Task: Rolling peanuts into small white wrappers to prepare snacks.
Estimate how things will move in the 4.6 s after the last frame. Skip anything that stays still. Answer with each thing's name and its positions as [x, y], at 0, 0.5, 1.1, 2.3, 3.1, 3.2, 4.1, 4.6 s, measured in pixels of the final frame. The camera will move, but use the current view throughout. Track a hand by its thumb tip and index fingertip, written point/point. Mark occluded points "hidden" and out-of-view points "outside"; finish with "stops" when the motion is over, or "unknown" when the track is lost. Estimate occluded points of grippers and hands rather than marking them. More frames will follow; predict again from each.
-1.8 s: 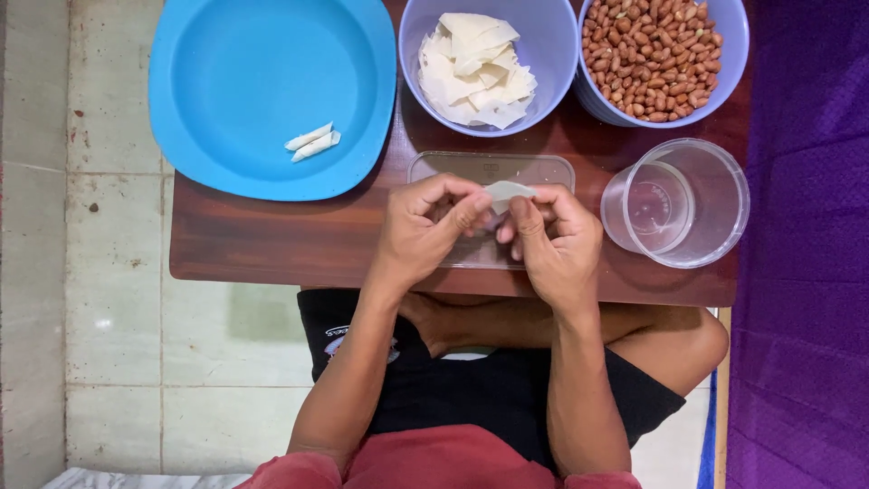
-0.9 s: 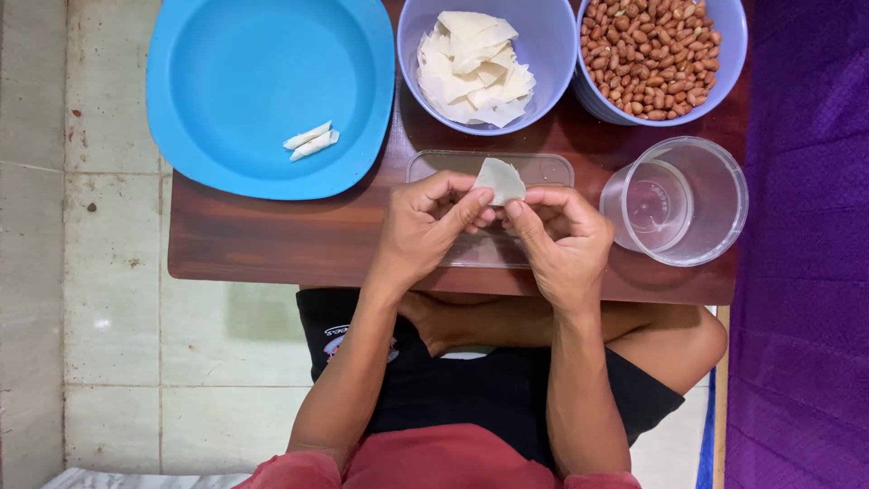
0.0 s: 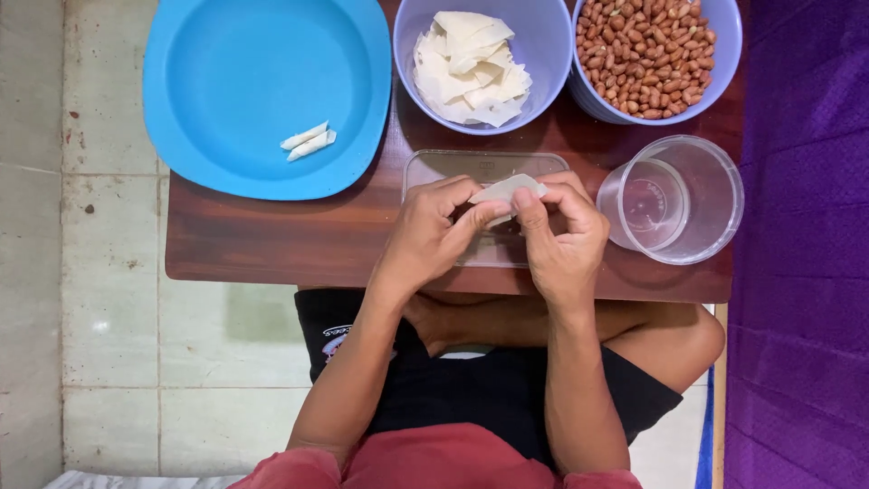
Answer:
small white wrapper: [508, 193] [499, 207] [497, 194] [496, 203] [486, 219] [488, 217] [492, 203] [492, 180]
left hand: [506, 203]/[492, 215] [503, 195]/[516, 196] [491, 210]/[480, 154] [481, 196]/[488, 184] [496, 199]/[502, 187] [494, 198]/[499, 186] [490, 200]/[497, 187] [470, 198]/[486, 178]
right hand: [519, 185]/[517, 204] [523, 189]/[520, 182] [511, 204]/[535, 169] [512, 198]/[515, 186] [501, 199]/[503, 192] [504, 196]/[511, 187] [505, 198]/[507, 176] [547, 184]/[551, 150]

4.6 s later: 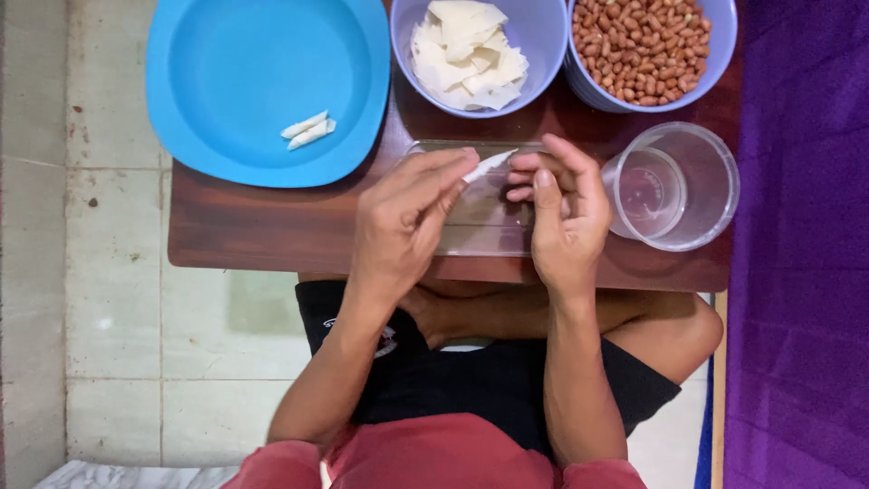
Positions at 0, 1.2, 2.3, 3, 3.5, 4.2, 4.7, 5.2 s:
small white wrapper: [489, 164] [496, 209] stops
left hand: [467, 181]/[483, 161] [518, 126]/[519, 95] [575, 89]/[607, 78] [587, 95]/[611, 38] [593, 94]/[599, 39] stops
right hand: [543, 170]/[547, 137] [634, 132]/[620, 117] [655, 23]/outside [661, 32]/outside [651, 46]/[651, 1] [629, 59]/[609, 13] [663, 24]/[657, 6] [660, 17]/[644, 7]

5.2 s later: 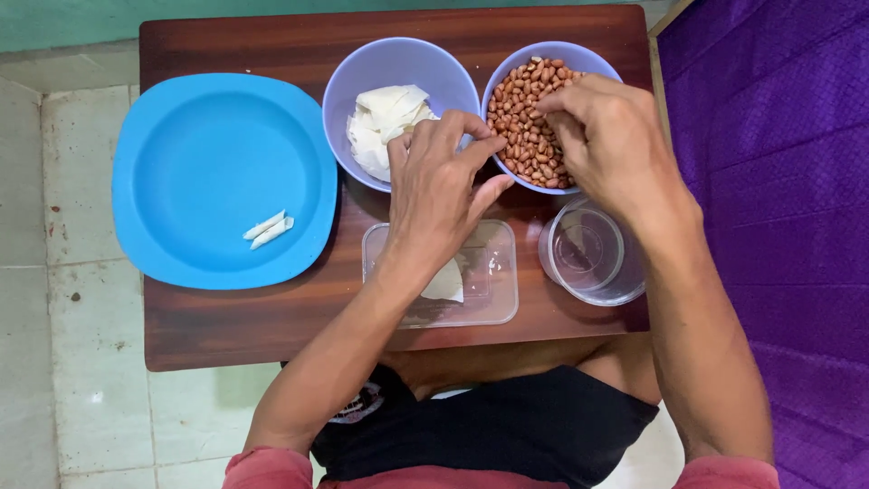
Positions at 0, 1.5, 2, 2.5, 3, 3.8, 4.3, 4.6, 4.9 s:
small white wrapper: [447, 281] [447, 281] [442, 276] [442, 279] [438, 270] [434, 257] [436, 267] [434, 276] [432, 276]
left hand: [510, 184]/[502, 141] [469, 215]/[470, 198] [431, 304]/[426, 296] [430, 286]/[435, 272] [436, 286]/[434, 257] [420, 267]/[417, 255] [424, 281]/[433, 259] [429, 285]/[438, 268] [415, 278]/[426, 263]
right hand: [556, 112]/[541, 106] [521, 203]/[517, 197] [454, 274]/[444, 271] [455, 272]/[451, 265] [449, 265]/[449, 257] [464, 267]/[464, 259] [458, 270]/[445, 245] [438, 274]/[436, 261] [441, 274]/[440, 262]

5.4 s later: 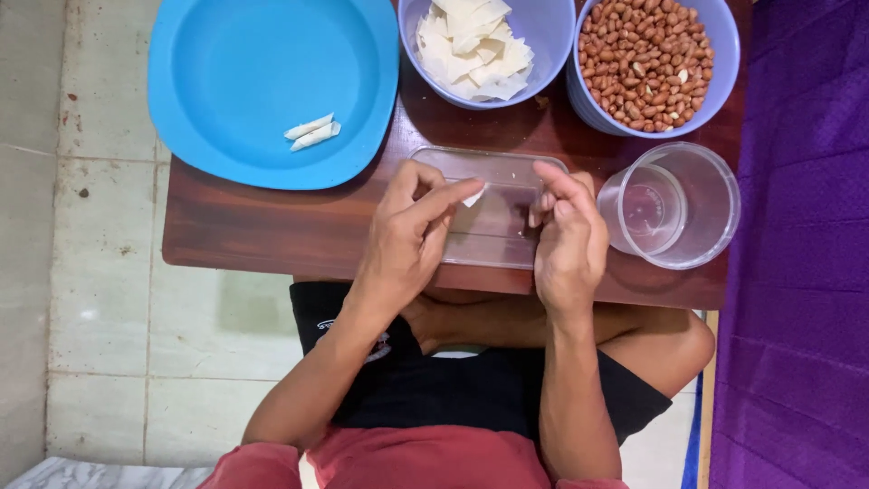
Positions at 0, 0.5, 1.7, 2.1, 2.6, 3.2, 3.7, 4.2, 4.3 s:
small white wrapper: [474, 196] [483, 194] [484, 195] [486, 194] [490, 196] [491, 198] [489, 199] [493, 202] [491, 206]
left hand: [450, 203]/[481, 180] [471, 228]/[476, 215] [476, 229]/[472, 221] [482, 225]/[477, 221] [482, 223]/[476, 222] [481, 221]/[477, 219] [486, 219]/[480, 215] [487, 221]/[481, 217] [484, 227]/[482, 223]
right hand: [557, 200]/[534, 167] [530, 187]/[526, 183] [491, 223]/[488, 221] [490, 217]/[491, 220] [493, 228]/[490, 225] [491, 222]/[490, 218] [495, 215]/[500, 217] [498, 227]/[500, 224] [497, 232]/[499, 226]

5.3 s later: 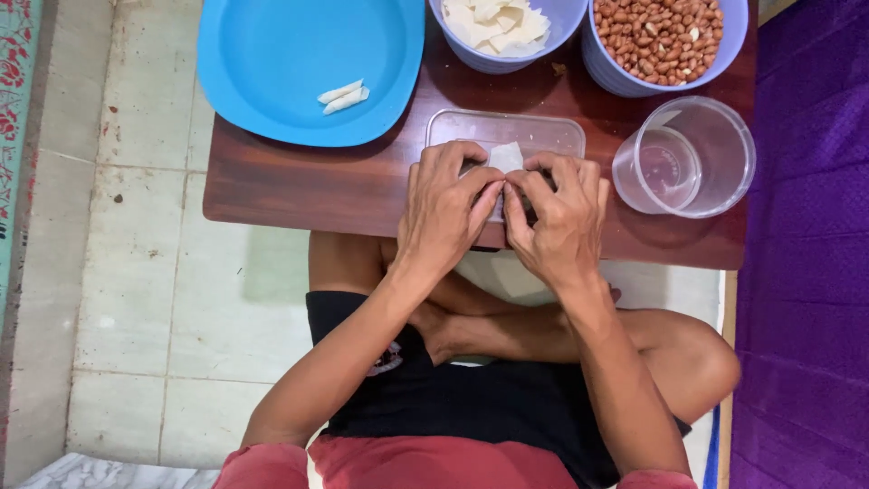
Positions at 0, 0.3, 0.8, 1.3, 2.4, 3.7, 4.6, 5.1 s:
small white wrapper: [505, 159] [504, 159] [504, 141] [504, 142] [524, 165] [503, 159] [511, 156] [500, 167]
left hand: [500, 185]/[497, 183] [502, 194]/[498, 183] [499, 175]/[502, 167] [499, 175]/[499, 166] [461, 262]/[509, 186] [501, 188]/[492, 189] [505, 179]/[498, 177] [512, 182]/[512, 156]
right hand: [510, 186]/[512, 184] [513, 181]/[513, 179] [506, 166]/[510, 164] [509, 166]/[512, 166] [524, 188]/[526, 192] [510, 177]/[512, 177] [515, 172]/[520, 178] [516, 167]/[516, 170]

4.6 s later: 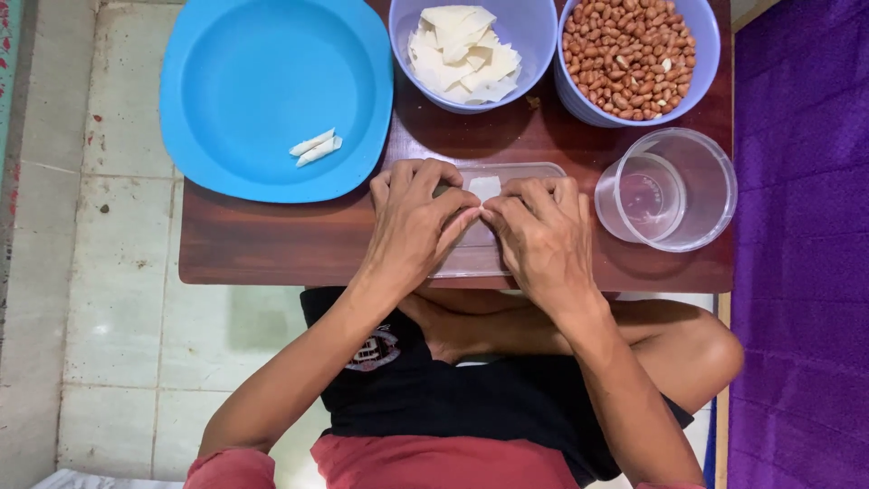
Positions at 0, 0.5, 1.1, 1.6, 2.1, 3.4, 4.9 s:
small white wrapper: [485, 190] [473, 204] [487, 201] [492, 198] [495, 198] [469, 193] [524, 193]
clear rectangular plastic lid: [487, 220] [487, 220] [487, 220] [487, 220] [487, 220] [512, 211] [493, 226]
left hand: [480, 213]/[473, 210] [484, 219]/[485, 193] [490, 203]/[487, 197] [497, 204]/[492, 190] [502, 208]/[489, 193] [480, 198]/[476, 188] [536, 199]/[529, 154]
right hand: [488, 207]/[494, 212] [488, 205]/[489, 206] [497, 201]/[486, 206] [497, 199]/[485, 205] [506, 206]/[495, 205] [514, 195]/[498, 186] [554, 252]/[547, 235]

